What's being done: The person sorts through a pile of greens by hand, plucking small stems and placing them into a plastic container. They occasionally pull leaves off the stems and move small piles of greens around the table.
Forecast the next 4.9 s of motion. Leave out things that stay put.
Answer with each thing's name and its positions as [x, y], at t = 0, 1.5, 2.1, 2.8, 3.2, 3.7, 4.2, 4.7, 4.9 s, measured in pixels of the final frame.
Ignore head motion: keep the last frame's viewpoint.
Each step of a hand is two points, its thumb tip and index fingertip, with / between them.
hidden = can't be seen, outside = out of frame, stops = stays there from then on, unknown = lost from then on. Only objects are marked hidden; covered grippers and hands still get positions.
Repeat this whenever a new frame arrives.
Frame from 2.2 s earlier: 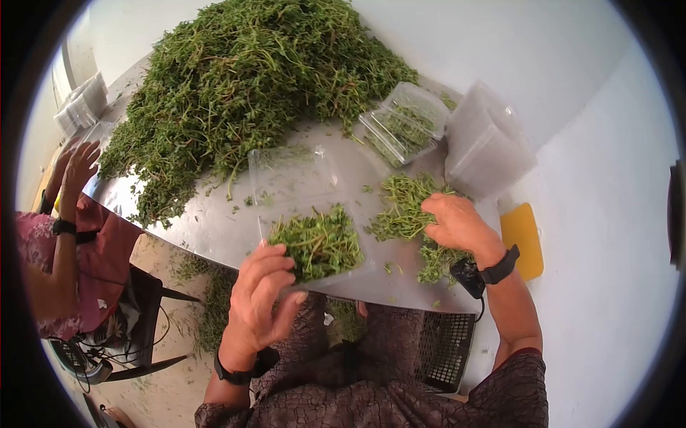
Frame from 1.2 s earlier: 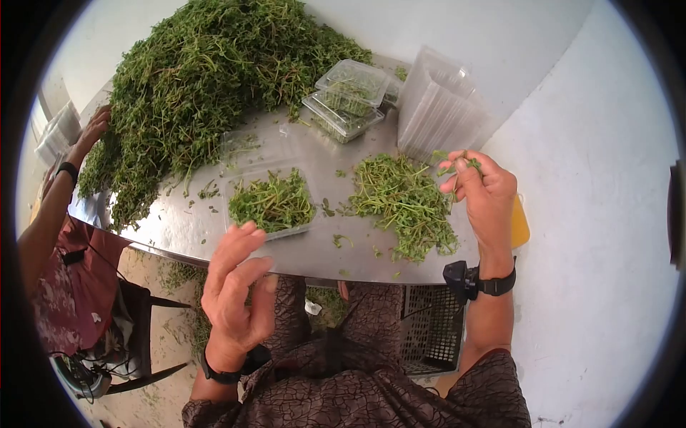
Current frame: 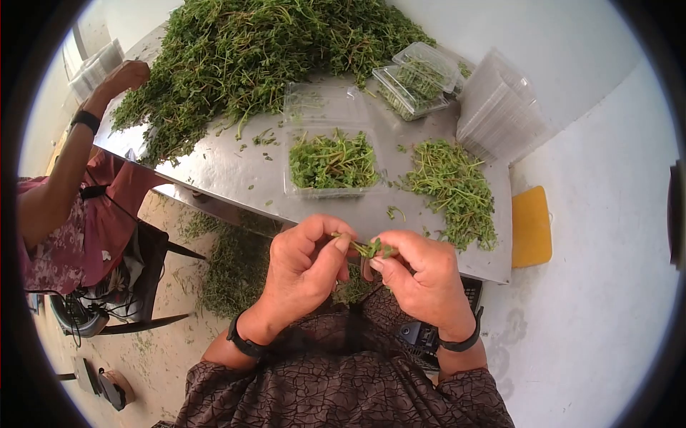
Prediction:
small leafy green sprig: [370, 249] [365, 274] hidden hidden hidden hidden hidden hidden hidden
long branching green stem: hidden hidden hidden hidden hidden hidden [483, 168] [500, 159] [483, 162]
left hand: [343, 242]/[352, 238] [363, 280]/[371, 273] [307, 162]/[323, 128] [343, 220]/[354, 191] [360, 204]/[354, 173] [291, 209]/[314, 181] [295, 201]/[313, 182] [326, 208]/[340, 181] [385, 218]/[397, 187]
right hand: [374, 265]/[377, 239] [388, 265]/[380, 268] [369, 153]/[373, 136] [427, 206]/[426, 189] [452, 211]/[455, 193] [462, 199]/[464, 195] [496, 179]/[492, 174] [508, 175]/[500, 171] [492, 187]/[486, 180]

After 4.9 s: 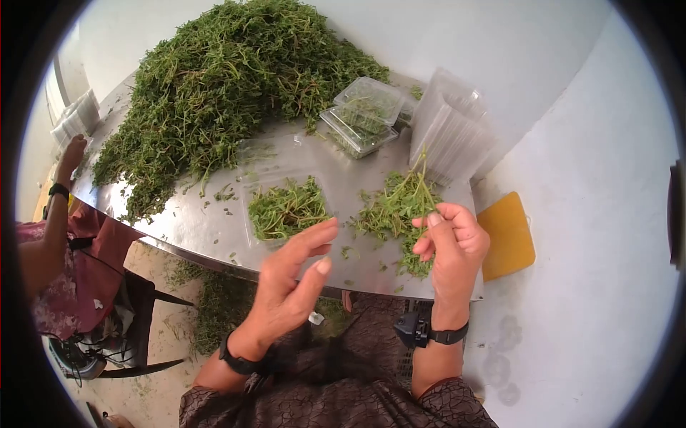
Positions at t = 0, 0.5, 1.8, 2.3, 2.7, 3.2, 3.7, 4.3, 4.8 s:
long branching green stem: [422, 193] [350, 260] [304, 282] [289, 301] [303, 294] [304, 299] [231, 282] [246, 275] [275, 297]
left hand: [326, 262]/[336, 232] [357, 265]/[373, 223] [266, 256]/[296, 255] [235, 257]/[260, 254] [307, 294]/[329, 293] [315, 309]/[322, 317] [248, 285]/[265, 293] [258, 275]/[274, 282] [288, 306]/[294, 312]
right hand: [434, 215]/[428, 209] [370, 267]/[368, 261] [346, 302]/[341, 294] [367, 300]/[355, 298] [352, 307]/[344, 301] [346, 305]/[342, 306] [356, 221]/[351, 212] [305, 214]/[296, 186] [303, 304]/[275, 283]

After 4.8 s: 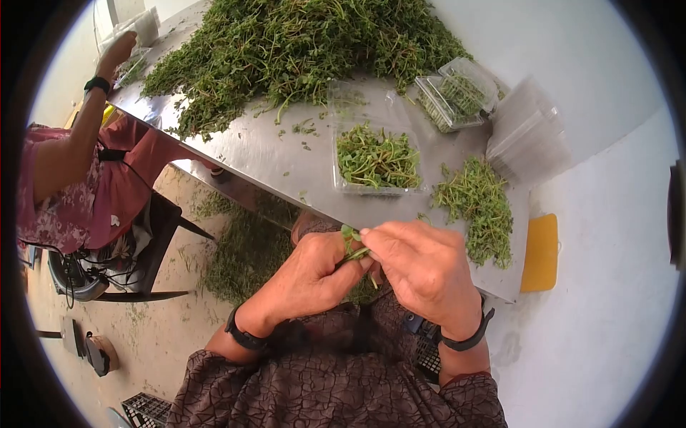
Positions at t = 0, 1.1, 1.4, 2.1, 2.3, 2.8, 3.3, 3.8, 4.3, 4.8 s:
long branching green stem: [356, 248] [365, 261] [368, 260] [372, 270] [373, 268] [375, 264] [372, 257] [368, 244] [332, 208] [318, 193]
left hand: [368, 261]/[369, 269] [371, 273]/[370, 278] [375, 276]/[375, 275] [369, 283]/[364, 276] [375, 279]/[361, 277] [375, 275]/[367, 275] [370, 267]/[371, 266] [367, 248]/[365, 259] [334, 205]/[344, 221] [314, 183]/[332, 195]
right hand: [381, 263]/[369, 233] [387, 271]/[382, 248] [389, 270]/[382, 250] [383, 277]/[376, 254] [388, 269]/[386, 259] [389, 268]/[396, 268] [396, 251]/[394, 244] [387, 243]/[398, 238] [397, 132]/[391, 121] [410, 159]/[412, 142]

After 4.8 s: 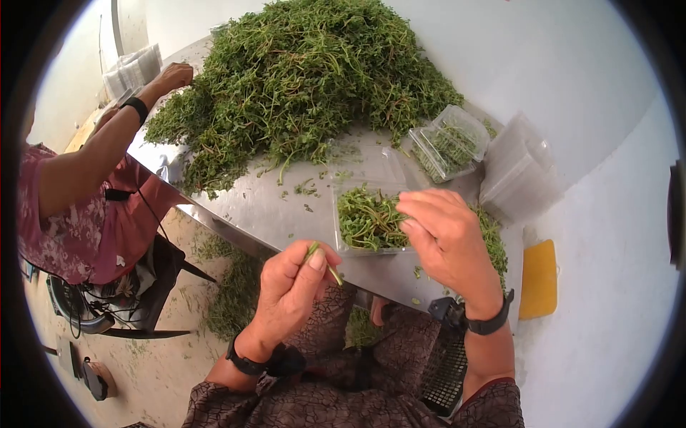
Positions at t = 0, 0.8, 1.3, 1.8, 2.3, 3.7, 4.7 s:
short green sprig: hidden hidden hidden hidden hidden [478, 237] [447, 221]
left hand: [319, 253]/[336, 261] [382, 225]/[382, 183] [353, 255]/[354, 217] [372, 260]/[370, 224] [364, 252]/[364, 220] [372, 317]/[382, 308] [365, 301]/[373, 295]
right hand: [405, 224]/[406, 209] [441, 287]/[445, 280] [424, 241]/[423, 210] [383, 222]/[387, 207] [416, 215]/[418, 202] [473, 242]/[473, 233] [447, 213]/[439, 213]

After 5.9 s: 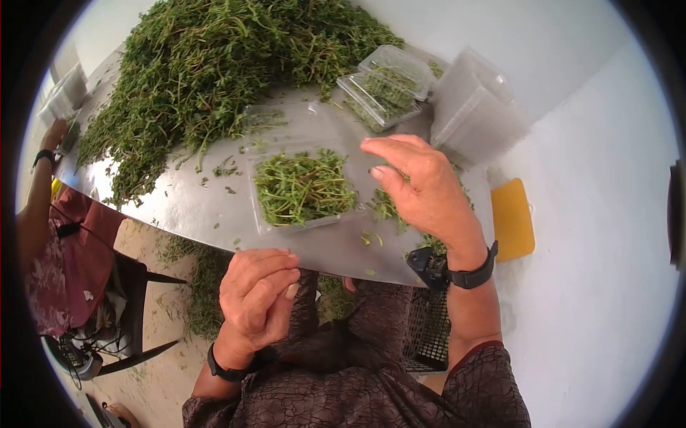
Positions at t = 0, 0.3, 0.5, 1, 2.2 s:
thin green sprig: hidden hidden hidden [417, 183] [425, 157]
left hand: [290, 279]/[293, 275] [315, 298]/[321, 289] [318, 302]/[325, 298] [323, 305]/[327, 299] [307, 283]/[325, 286]
right hand: [378, 169]/[368, 143] [404, 209]/[404, 191] [400, 214]/[403, 205] [428, 191]/[417, 179] [424, 157]/[415, 151]

